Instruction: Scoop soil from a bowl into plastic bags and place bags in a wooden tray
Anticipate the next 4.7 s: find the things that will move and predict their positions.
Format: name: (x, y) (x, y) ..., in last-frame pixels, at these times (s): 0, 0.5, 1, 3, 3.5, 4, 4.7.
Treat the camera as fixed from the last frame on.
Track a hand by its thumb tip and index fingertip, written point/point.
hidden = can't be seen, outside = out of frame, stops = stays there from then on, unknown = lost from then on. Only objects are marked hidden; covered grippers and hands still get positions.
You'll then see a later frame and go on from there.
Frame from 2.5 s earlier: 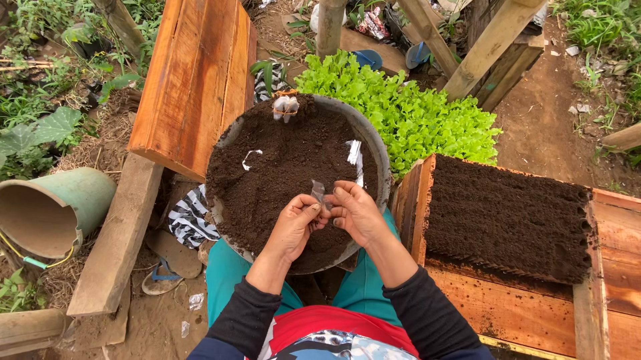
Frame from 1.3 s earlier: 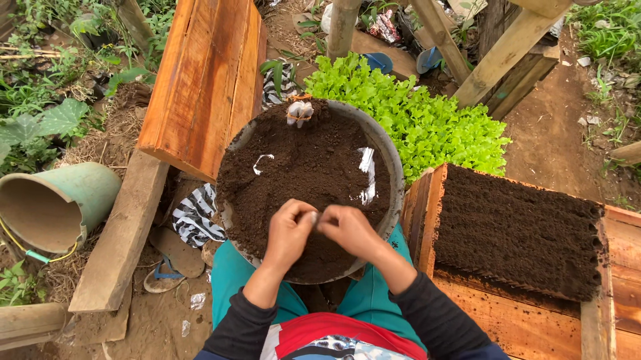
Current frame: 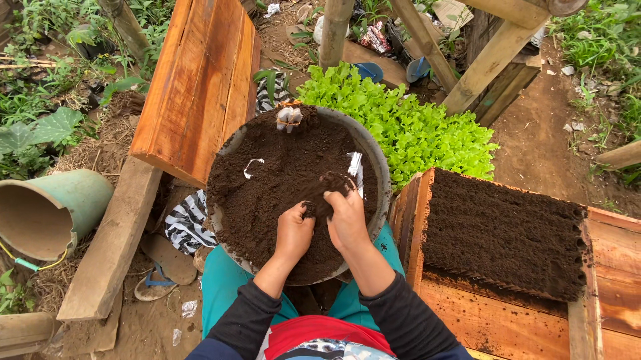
small clear plastic bag: (306, 210) (313, 212) (298, 216) (602, 325) (574, 297) hidden hidden
left hand: (308, 218)/(317, 202) (308, 212)/(315, 206) (288, 189)/(300, 203) unknown
right hand: (325, 192)/(326, 177) (322, 231)/(322, 225) (303, 248)/(314, 222) (590, 323)/(605, 326) (566, 308)/(567, 296) (575, 299)/(573, 291) (364, 204)/(357, 203)

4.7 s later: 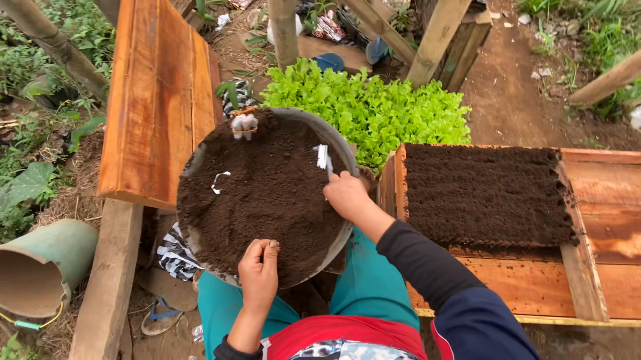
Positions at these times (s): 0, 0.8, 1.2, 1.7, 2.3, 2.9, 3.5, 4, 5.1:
small clear plastic bag: (330, 172) (307, 210) (287, 219) (230, 215) (256, 212) (269, 213) (262, 214) (267, 213) (258, 225)
left hand: (273, 243)/(278, 253) (299, 215)/(301, 219) (280, 216)/(289, 220) (216, 216)/(216, 199) (256, 216)/(259, 212) (276, 219)/(281, 211) (265, 217)/(274, 210) (270, 215)/(277, 209) (229, 207)/(255, 212)
right hand: (339, 193)/(333, 193) (320, 205)/(322, 203) (292, 229)/(290, 209) (252, 191)/(257, 176) (269, 169)/(267, 161) (281, 195)/(279, 181) (290, 244)/(297, 228) (280, 205)/(272, 191) (273, 206)/(277, 194)

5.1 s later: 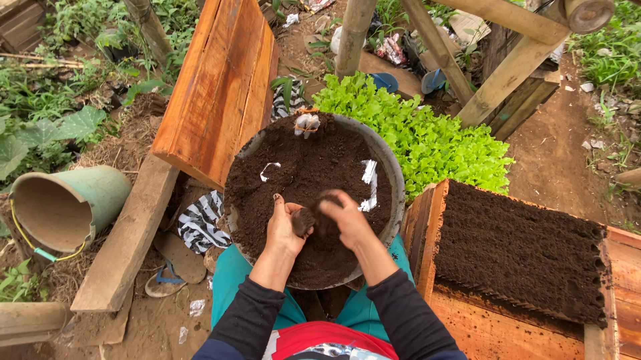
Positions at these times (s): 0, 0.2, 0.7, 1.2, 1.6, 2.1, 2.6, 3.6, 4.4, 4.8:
small clear plastic bag: (301, 222) (310, 223) (320, 216) (468, 267) (439, 282) hidden hidden hidden hidden hidden
small clear plastic bag: hidden hidden hidden hidden hidden hidden (361, 200) (336, 230) (309, 209) (330, 220)
left hand: (279, 198)/(302, 209) (283, 204)/(307, 211) (290, 195)/(310, 201) (310, 204)/(315, 215) (317, 214)/(318, 223) (310, 215)/(315, 223) (298, 216)/(306, 224) (335, 229)/(335, 221) (297, 201)/(306, 197) (330, 223)/(332, 224)
right hand: (319, 207)/(324, 197) (324, 185)/(333, 176) (320, 225)/(330, 211) (466, 273)/(475, 268) (439, 286)/(441, 279) (431, 243)/(432, 238) (364, 213)/(366, 210) (349, 232)/(345, 224) (304, 219)/(306, 210) (353, 176)/(357, 163)

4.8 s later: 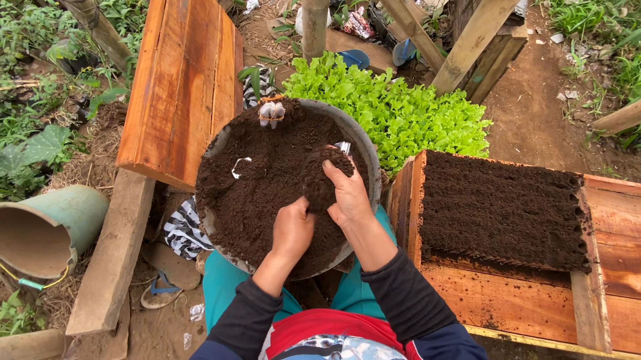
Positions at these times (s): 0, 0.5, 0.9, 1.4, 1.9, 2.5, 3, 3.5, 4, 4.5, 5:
small clear plastic bag: (307, 209) (316, 210) (310, 206) (292, 212) (304, 213) (342, 202) (461, 255) (435, 250) hidden hidden hidden
small clear plastic bag: hidden hidden hidden hidden hidden hidden hidden hidden (337, 186) (345, 204) (331, 217)
left hand: (308, 213)/(310, 213) (318, 212)/(327, 205) (307, 202)/(316, 200) (285, 180)/(297, 195) (271, 198)/(300, 202) (287, 184)/(319, 189) (306, 201)/(310, 206) (303, 206)/(308, 208) (286, 205)/(295, 209) (331, 212)/(333, 206) (330, 210)/(337, 220)
right hand: (322, 162)/(325, 148) (336, 195)/(330, 185) (328, 227)/(324, 218) (294, 243)/(295, 224) (309, 174)/(318, 164) (341, 210)/(347, 194) (458, 253)/(464, 250) (432, 247)/(436, 242) (346, 195)/(346, 197) (360, 204)/(359, 204) (337, 220)/(336, 219)

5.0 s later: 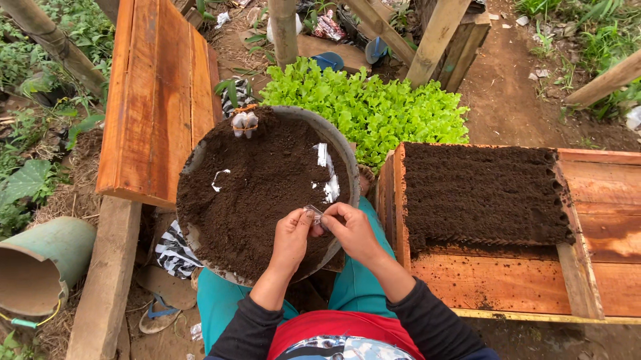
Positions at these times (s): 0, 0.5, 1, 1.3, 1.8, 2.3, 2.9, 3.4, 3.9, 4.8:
small clear plastic bag: (316, 217) (312, 218) (303, 224) (267, 207) (257, 208) (284, 212) (288, 210) (281, 218) (274, 219) (332, 192)
left hand: (314, 211)/(321, 220) (301, 212)/(309, 215) (300, 222)/(300, 215) (259, 204)/(262, 199) (238, 198)/(245, 193) (286, 222)/(297, 219) (288, 208)/(302, 206) (265, 191)/(281, 206) (246, 201)/(269, 207) (271, 189)/(293, 198)
right hand: (321, 219)/(320, 219) (330, 207)/(322, 199) (313, 217)/(307, 216) (272, 252)/(266, 240) (263, 224)/(265, 215) (289, 176)/(291, 162) (307, 224)/(302, 220) (299, 226)/(303, 211) (288, 191)/(293, 176) (332, 201)/(336, 189)

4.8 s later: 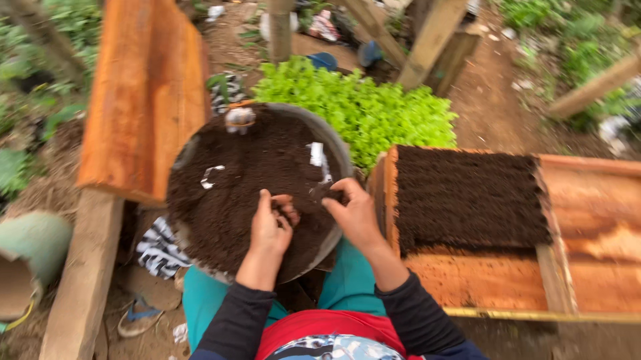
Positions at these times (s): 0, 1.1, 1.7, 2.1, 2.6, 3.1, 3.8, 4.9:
small clear plastic bag: (325, 194) (412, 227) hidden hidden hidden hidden hidden hidden
small clear plastic bag: hidden hidden (323, 185) (312, 211) (297, 219) (260, 212) (255, 214) (281, 210)
left hand: (263, 190)/(285, 200) (282, 209)/(287, 217) (262, 211)/(270, 218) (307, 219)/(307, 217) (295, 212)/(300, 217) (257, 213)/(260, 217) (239, 205)/(250, 202) (288, 214)/(295, 208)
right hand: (325, 203)/(330, 191) (410, 232)/(413, 227) (324, 204)/(325, 203) (324, 209)/(324, 206) (303, 228)/(301, 213) (280, 142)/(279, 131) (256, 213)/(266, 196) (306, 199)/(296, 189)

